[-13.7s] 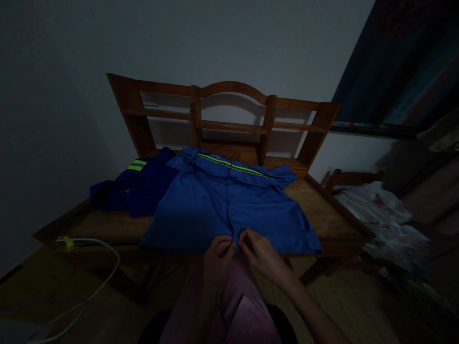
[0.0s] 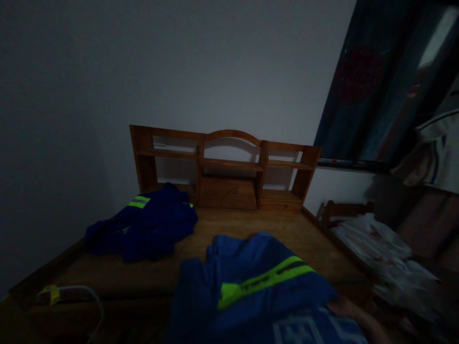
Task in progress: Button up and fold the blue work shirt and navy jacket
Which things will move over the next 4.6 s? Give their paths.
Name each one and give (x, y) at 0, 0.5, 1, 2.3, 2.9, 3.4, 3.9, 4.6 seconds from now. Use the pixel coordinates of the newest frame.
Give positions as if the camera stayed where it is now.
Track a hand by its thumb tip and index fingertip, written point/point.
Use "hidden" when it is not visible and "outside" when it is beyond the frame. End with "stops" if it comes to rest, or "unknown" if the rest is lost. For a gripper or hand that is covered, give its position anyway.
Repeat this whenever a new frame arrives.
light blue work shirt: (255, 289) (344, 258) (322, 230) (316, 239) (319, 242) stops
left hand: (183, 302)/(198, 289) (290, 207)/(286, 235) (306, 254)/(304, 276) (323, 276)/(316, 254) (265, 270)/(270, 263) (230, 248)/(232, 252) (231, 249)/(233, 252) unknown

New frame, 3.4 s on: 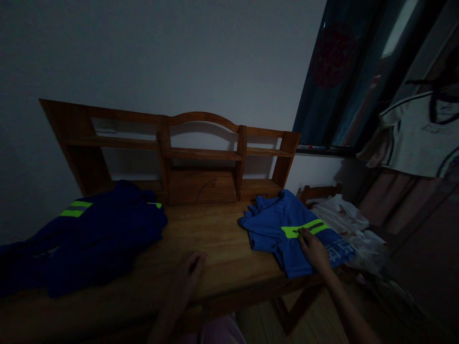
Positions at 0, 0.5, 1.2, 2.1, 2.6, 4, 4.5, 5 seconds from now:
navy jacket with reflective stripes: (87, 239) (87, 239) hidden (146, 280) (188, 262) hidden (246, 261) (219, 266)
right hand: (301, 237)/(299, 231) (301, 238)/(301, 232) (303, 239)/(302, 233) (233, 268)/(226, 261) (237, 221)/(253, 199) unknown

